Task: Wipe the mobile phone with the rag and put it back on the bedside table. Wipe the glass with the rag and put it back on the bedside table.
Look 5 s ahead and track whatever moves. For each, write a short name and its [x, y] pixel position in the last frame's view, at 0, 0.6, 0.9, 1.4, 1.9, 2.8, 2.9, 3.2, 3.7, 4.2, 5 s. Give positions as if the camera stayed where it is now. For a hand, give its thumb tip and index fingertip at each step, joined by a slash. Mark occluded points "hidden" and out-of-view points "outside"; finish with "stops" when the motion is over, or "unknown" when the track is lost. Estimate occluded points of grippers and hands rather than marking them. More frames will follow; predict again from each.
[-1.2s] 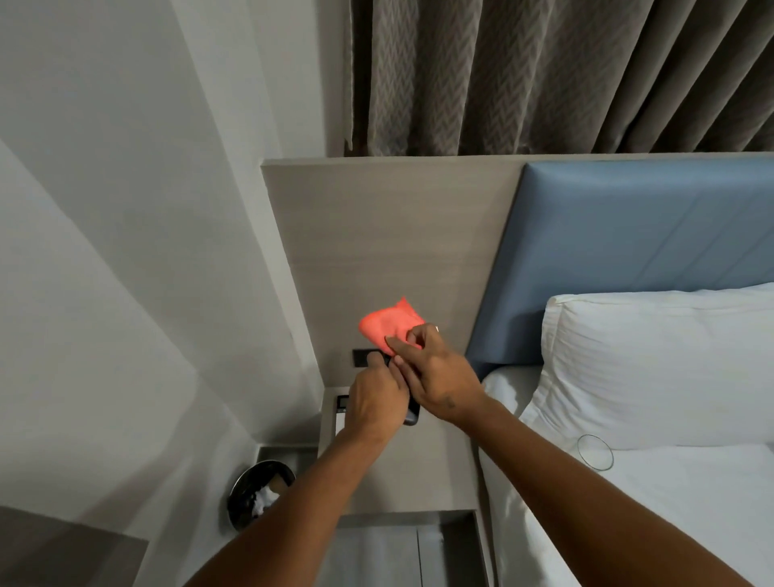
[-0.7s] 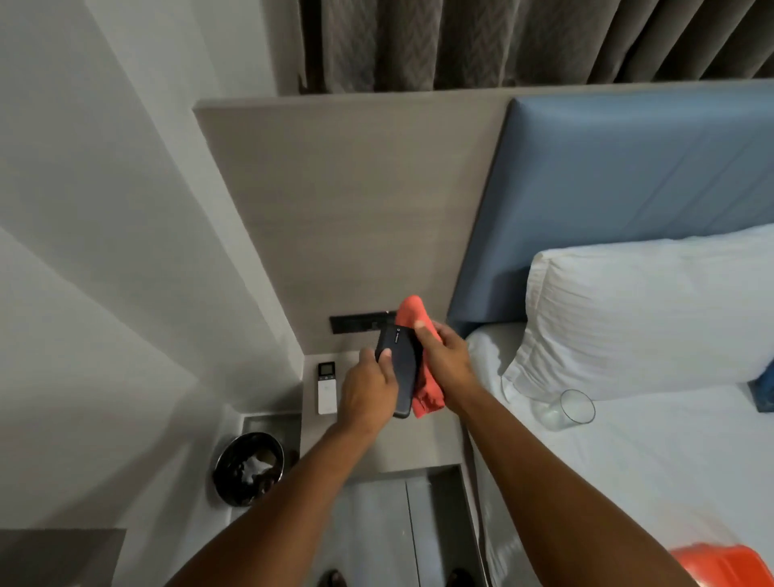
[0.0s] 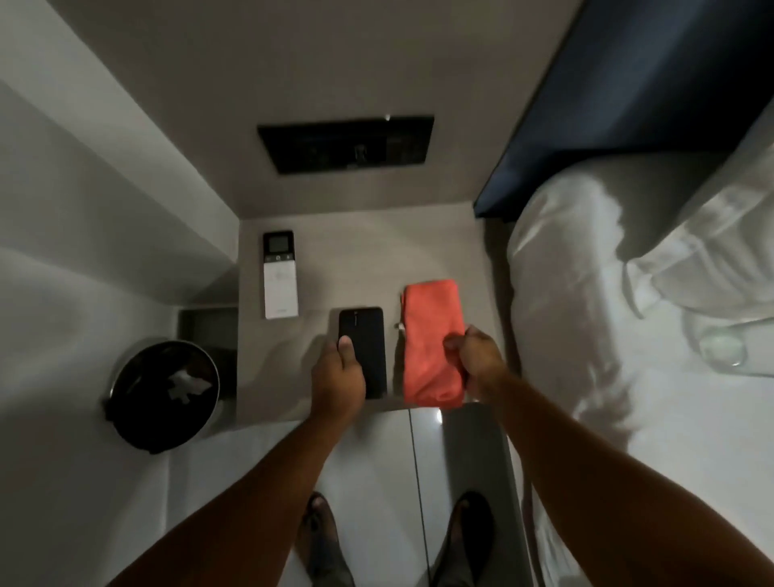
black mobile phone: [363, 351] [356, 292] [347, 274] [346, 275] stops
clear drinking glass: [740, 347] [740, 347] [740, 347] [740, 347] [756, 336] [407, 334] [387, 341] [379, 330] [525, 42] hidden hidden
left hand: [341, 335]/[349, 351] [336, 280]/[336, 290] [335, 269]/[329, 277] [363, 278]/[346, 267] [767, 378]/outside [428, 372]/[407, 322] [405, 377]/[384, 328] [403, 366]/[381, 318] unknown
right hand: [448, 349]/[443, 338] [364, 285]/[362, 288] [361, 273]/[365, 275] [411, 293]/[410, 288] [768, 388]/outside [461, 333]/[466, 322] [438, 335]/[464, 329] [412, 318]/[415, 314] unknown

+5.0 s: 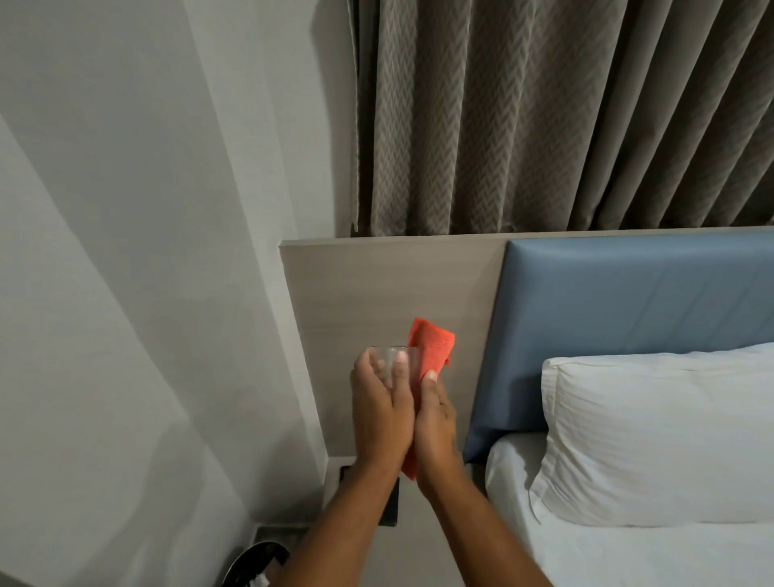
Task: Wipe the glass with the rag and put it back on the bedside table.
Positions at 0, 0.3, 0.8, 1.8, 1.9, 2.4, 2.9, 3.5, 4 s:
orange-red rag: [427, 375] [421, 380] [429, 464] [443, 563] [443, 560] [443, 557] [452, 548] outside outside
clear drinking glass: [394, 381] [406, 396] [411, 434] [434, 475] [436, 472] [435, 480] stops
left hand: [404, 357]/[385, 354] [433, 381]/[411, 383] [433, 429]/[417, 437] [448, 490]/[432, 472] [450, 487]/[434, 468] [442, 535]/[425, 510] [434, 535]/[432, 527] outside outside
right hand: [429, 374]/[399, 378] [433, 371]/[405, 381] [433, 435]/[416, 440] [443, 559]/[447, 553] [442, 550]/[449, 550] [440, 566]/[457, 554] [477, 566]/[479, 559] outside outside

